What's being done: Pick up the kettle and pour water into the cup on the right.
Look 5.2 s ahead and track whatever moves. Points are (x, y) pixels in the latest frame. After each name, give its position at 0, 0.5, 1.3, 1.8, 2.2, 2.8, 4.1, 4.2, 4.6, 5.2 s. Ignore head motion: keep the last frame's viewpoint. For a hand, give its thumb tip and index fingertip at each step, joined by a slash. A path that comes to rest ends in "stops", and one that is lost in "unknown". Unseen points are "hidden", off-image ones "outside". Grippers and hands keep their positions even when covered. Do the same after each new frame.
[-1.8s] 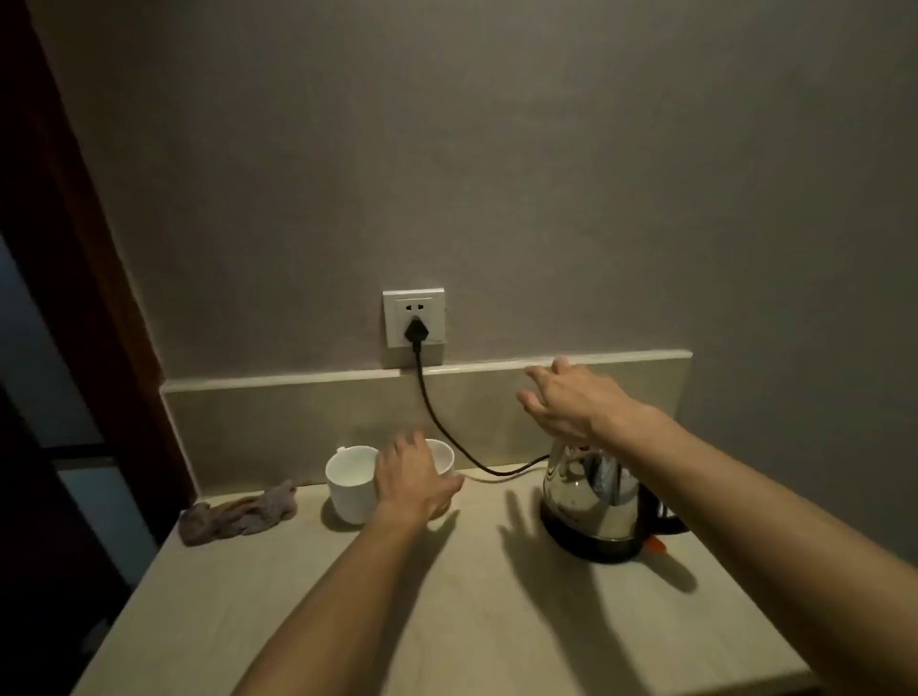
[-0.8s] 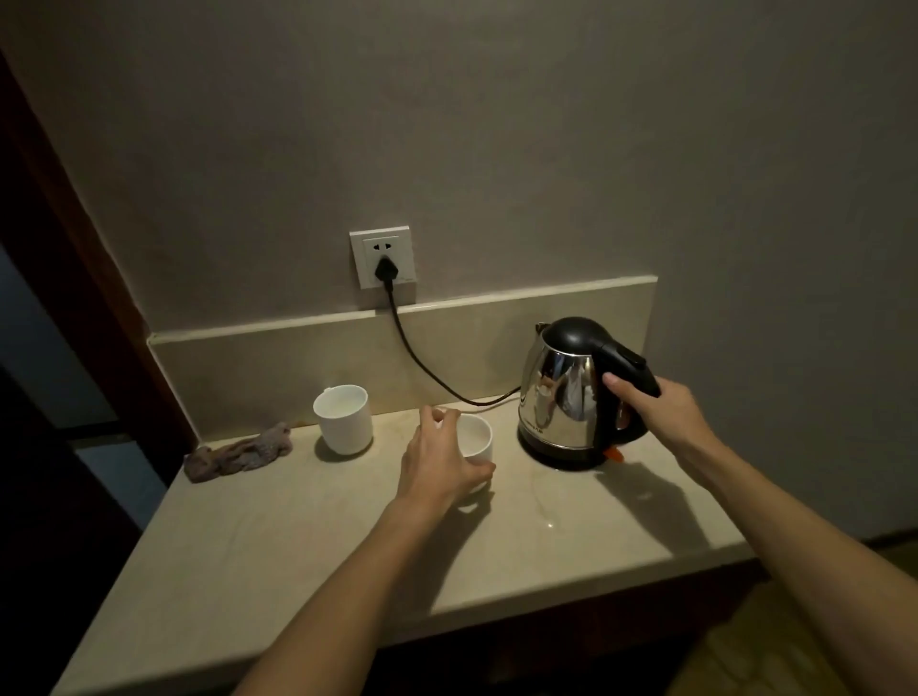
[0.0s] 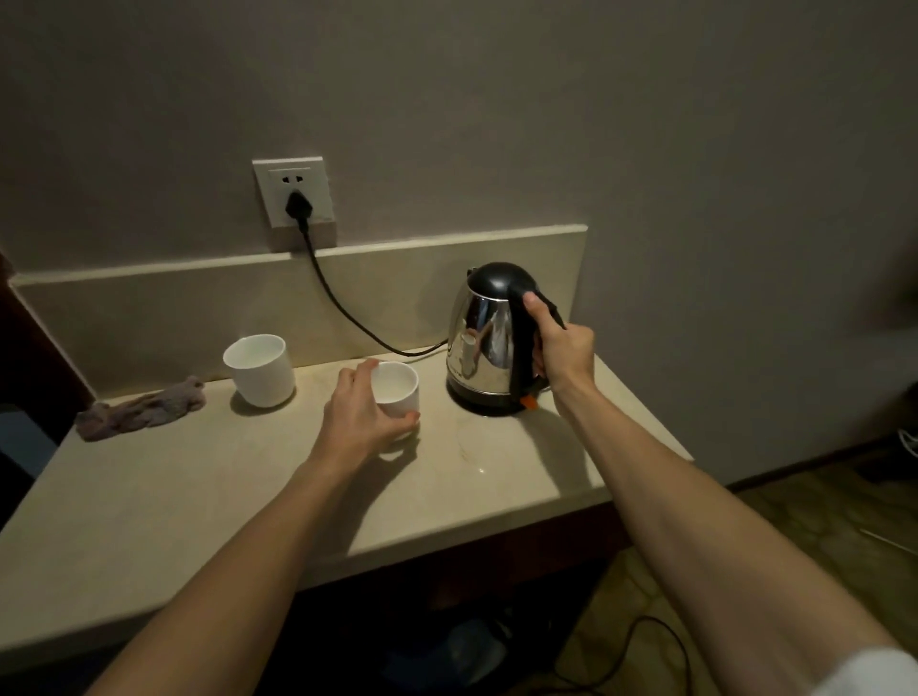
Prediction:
steel electric kettle with black handle: (496, 339) (491, 339) (487, 385) (474, 389) (473, 381) (471, 374) (466, 365) (466, 365) (462, 363) (461, 358)
left hand: (420, 415)/(378, 363) (417, 420)/(383, 363) (408, 430)/(387, 365) stops
right hand: (527, 296)/(534, 338) (530, 279)/(548, 317) (484, 294)/(522, 324) (467, 299)/(513, 321) (460, 294)/(502, 313) (451, 291)/(496, 305) (437, 289)/(481, 303) (437, 289)/(481, 302) (428, 288)/(477, 300) (423, 289)/(467, 297)

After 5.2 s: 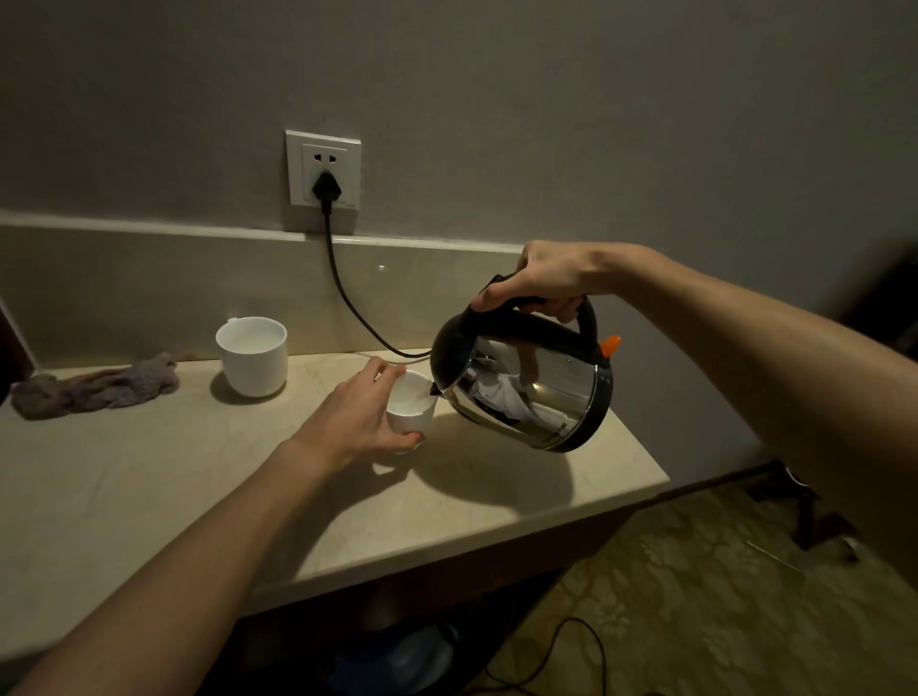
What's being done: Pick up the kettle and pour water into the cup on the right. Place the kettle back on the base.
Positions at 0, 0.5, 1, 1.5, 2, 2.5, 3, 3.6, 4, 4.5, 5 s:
steel electric kettle with black handle: (522, 375) (520, 370) (519, 368) (519, 366) (519, 368) (524, 384) (530, 387) (518, 331) (515, 341) (515, 347) (509, 349)
right hand: (478, 299)/(520, 313) (470, 298)/(514, 309) (466, 297)/(511, 305) (463, 297)/(508, 305) (463, 298)/(508, 306) (487, 302)/(531, 320) (535, 301)/(568, 335) (563, 285)/(566, 318) (564, 306)/(561, 337) (563, 321)/(561, 356) (556, 321)/(552, 358)

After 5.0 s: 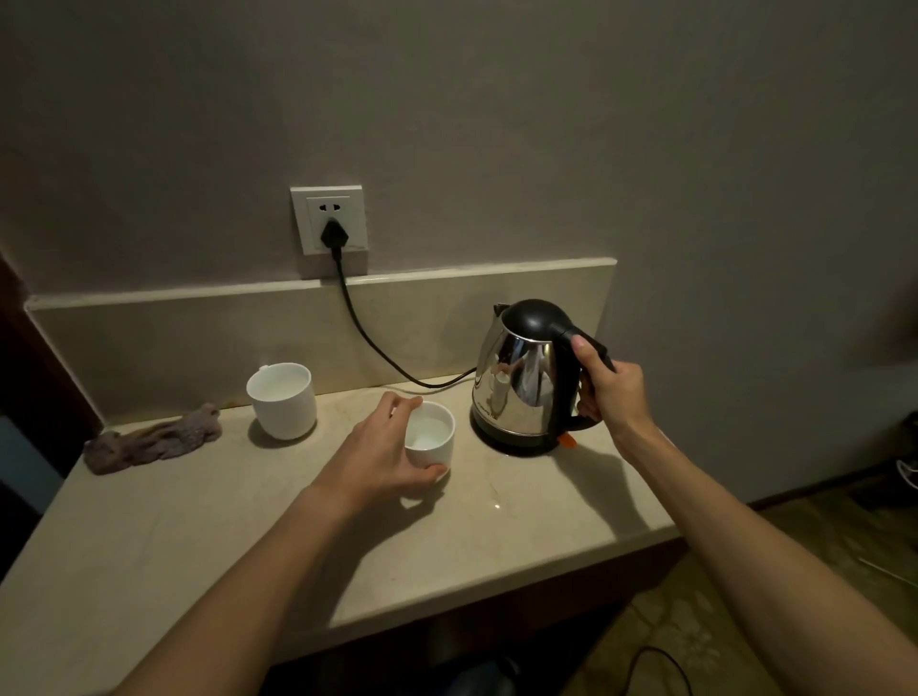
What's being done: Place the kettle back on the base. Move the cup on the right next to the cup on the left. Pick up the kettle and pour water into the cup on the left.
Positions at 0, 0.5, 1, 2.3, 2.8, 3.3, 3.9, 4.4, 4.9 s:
steel electric kettle with black handle: (526, 376) (530, 375) (527, 372) (529, 375) (527, 379) (528, 380) (527, 373) (521, 408) (528, 441)
white ceramic cup: (427, 436) (405, 399) (397, 386) stops
white ceramic cup: (283, 400) (283, 400) (283, 400) (292, 398) (334, 447) (427, 452) (429, 447) (421, 456) (421, 452)
left hand: (451, 465)/(423, 395) (428, 428)/(400, 375) (418, 411)/(387, 363) (314, 416)/(271, 373) (361, 474)/(326, 424) (447, 486)/(419, 431) (446, 480)/(420, 406) (433, 491)/(420, 421) (433, 490)/(416, 416)
right hand: (574, 343)/(574, 382) (575, 344)/(574, 384) (575, 344)/(576, 384) (574, 344)/(574, 383) (576, 343)/(574, 382) (576, 347)/(573, 383) (570, 327)/(566, 360) (558, 311)/(601, 355) (519, 345)/(567, 370)

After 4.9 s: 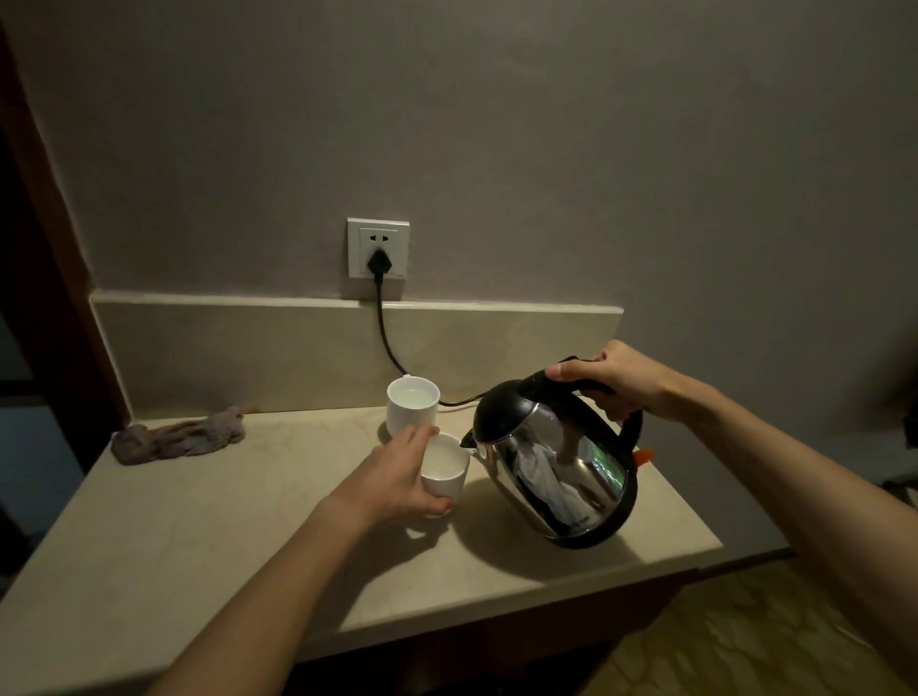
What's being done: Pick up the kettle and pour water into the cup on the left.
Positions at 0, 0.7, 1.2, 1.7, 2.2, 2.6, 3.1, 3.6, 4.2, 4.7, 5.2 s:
steel electric kettle with black handle: (554, 459) (557, 454) (556, 447) (552, 439) (549, 432) (548, 430) (546, 427) (544, 424) (543, 422) stops
right hand: (552, 373)/(591, 399) (533, 376)/(578, 394) (523, 365)/(557, 389) (510, 363)/(550, 378) (497, 361)/(542, 368) (493, 361)/(537, 365) (487, 362)/(531, 363) (480, 360)/(522, 361) (476, 359)/(519, 359) (470, 362)/(513, 358) (468, 363)/(513, 356)

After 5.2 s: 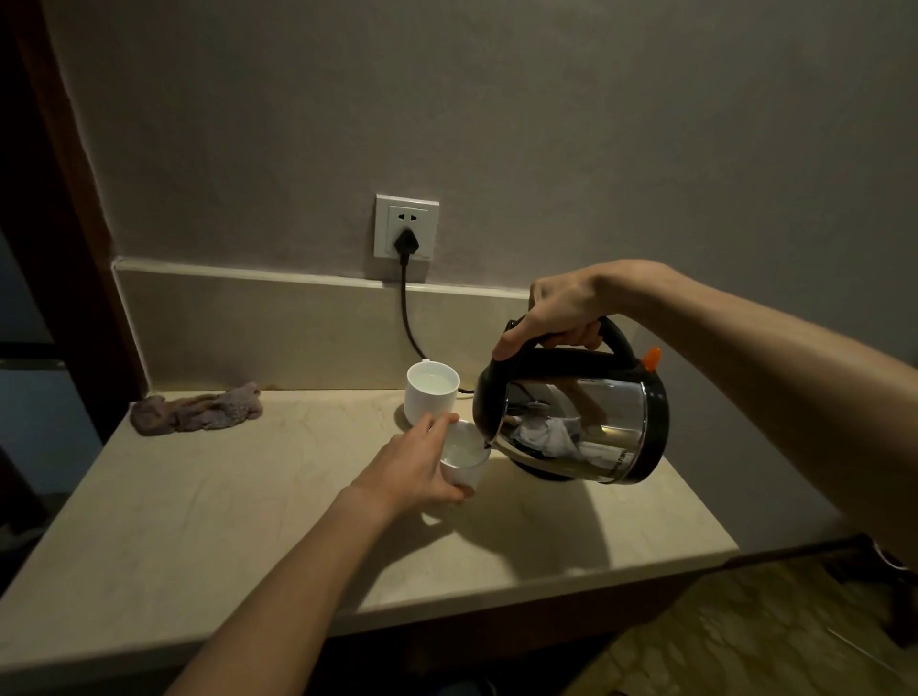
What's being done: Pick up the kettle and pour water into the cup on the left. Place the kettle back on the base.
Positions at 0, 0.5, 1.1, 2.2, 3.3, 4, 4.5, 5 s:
steel electric kettle with black handle: (571, 410) (567, 408) (562, 409) (568, 411) (606, 388) (596, 393) (597, 403) (599, 401)
white ceramic cup: (463, 455) (464, 455) (464, 455) (463, 455) (464, 456) (464, 455) (464, 454) (443, 451)
left hand: (472, 494)/(458, 413) (471, 495)/(457, 417) (472, 494)/(458, 415) (472, 493)/(457, 414) (479, 489)/(460, 415) (479, 487)/(461, 414) (479, 487)/(461, 415) (458, 482)/(444, 414)
right hand: (500, 352)/(547, 348) (494, 353)/(538, 348) (489, 352)/(534, 348) (496, 351)/(539, 351) (636, 335)/(645, 377) (625, 364)/(620, 395) (633, 378)/(633, 419) (632, 379)/(627, 420)

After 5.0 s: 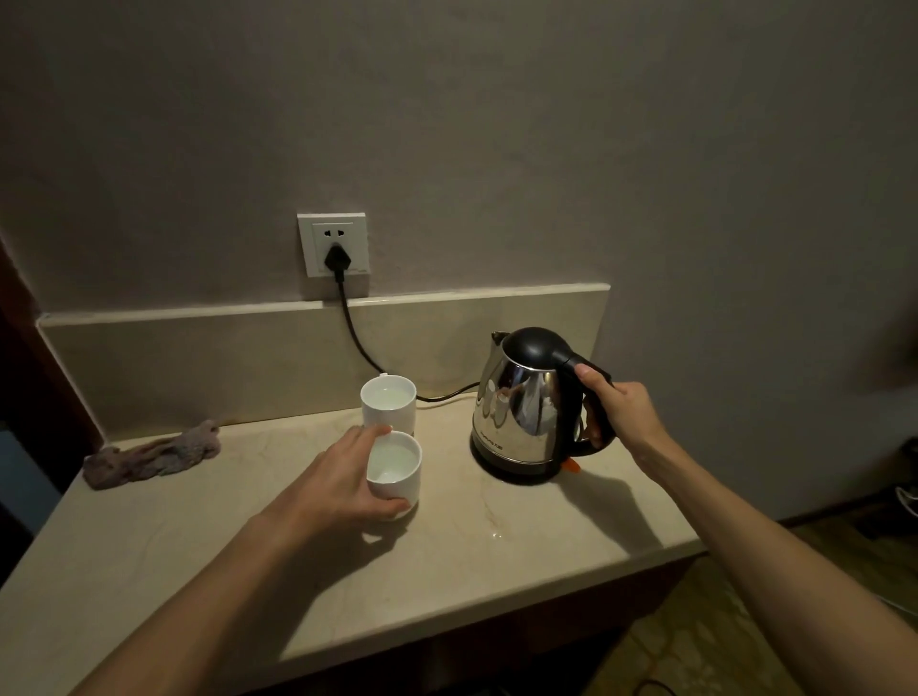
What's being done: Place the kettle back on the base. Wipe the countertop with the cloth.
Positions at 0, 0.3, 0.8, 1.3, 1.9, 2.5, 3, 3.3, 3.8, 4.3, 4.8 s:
white ceramic cup: (393, 469) (353, 458) (329, 425) (328, 414) (330, 415) (332, 415) (323, 414) stops
left hand: (410, 501)/(394, 430) (373, 486)/(349, 422) (340, 448)/(324, 387) (340, 437)/(326, 379) (340, 440)/(325, 377) (332, 428)/(317, 382) (283, 406)/(265, 391) (250, 392)/(237, 378) (224, 379)/(212, 358) (147, 460)/(144, 437) (147, 451)/(153, 442)
right hand: (581, 370)/(582, 412) (581, 369)/(587, 412) (581, 371)/(587, 414) (581, 371)/(590, 415) (580, 370)/(588, 412) (579, 368)/(578, 411) (575, 362)/(586, 363) (514, 333)/(526, 313) (327, 356)/(339, 340) (195, 431)/(204, 414) (167, 457)/(154, 439)

